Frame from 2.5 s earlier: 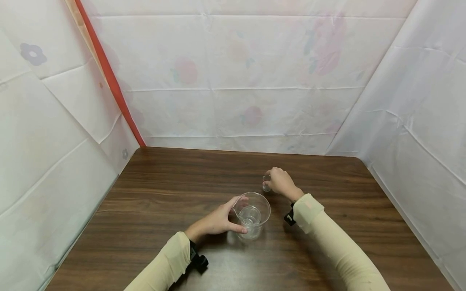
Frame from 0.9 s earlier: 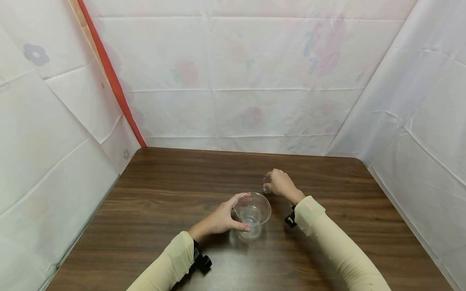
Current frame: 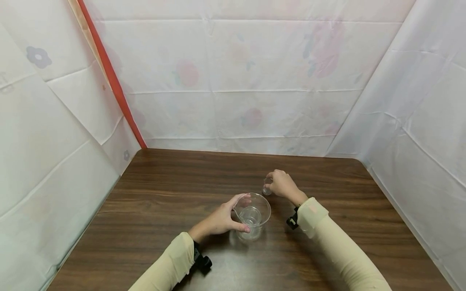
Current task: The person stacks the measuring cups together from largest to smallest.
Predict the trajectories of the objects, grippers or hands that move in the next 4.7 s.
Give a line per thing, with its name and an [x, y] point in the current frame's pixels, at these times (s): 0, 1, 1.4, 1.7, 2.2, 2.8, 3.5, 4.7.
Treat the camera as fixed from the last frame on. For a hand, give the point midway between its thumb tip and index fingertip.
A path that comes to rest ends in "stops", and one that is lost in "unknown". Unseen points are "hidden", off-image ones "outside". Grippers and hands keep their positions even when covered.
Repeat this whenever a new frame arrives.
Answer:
small clear glass measuring cup: [268, 186] [269, 183] [268, 181] [268, 180] [267, 178] [265, 177] [263, 177] [260, 179]
right hand: [259, 183] [261, 180] [259, 179] [258, 179] [257, 176] [255, 175] [254, 174] [250, 176]

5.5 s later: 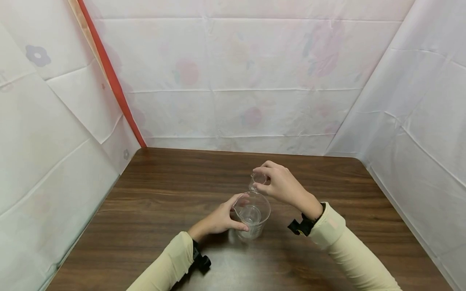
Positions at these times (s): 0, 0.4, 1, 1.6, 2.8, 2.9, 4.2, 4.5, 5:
small clear glass measuring cup: [257, 182] [256, 185] [254, 191] [252, 196] [250, 209] [250, 210] [249, 215] stops
right hand: [247, 180] [246, 183] [243, 189] [241, 194] [238, 211] [238, 212] stops

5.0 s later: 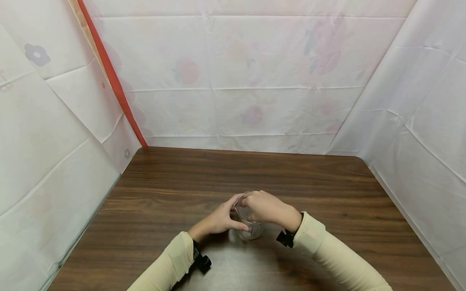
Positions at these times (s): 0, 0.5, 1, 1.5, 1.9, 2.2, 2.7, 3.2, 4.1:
right hand: [238, 215] [238, 215] [237, 215] [238, 215] [236, 215] [234, 213] [234, 211] [235, 207] [238, 192]

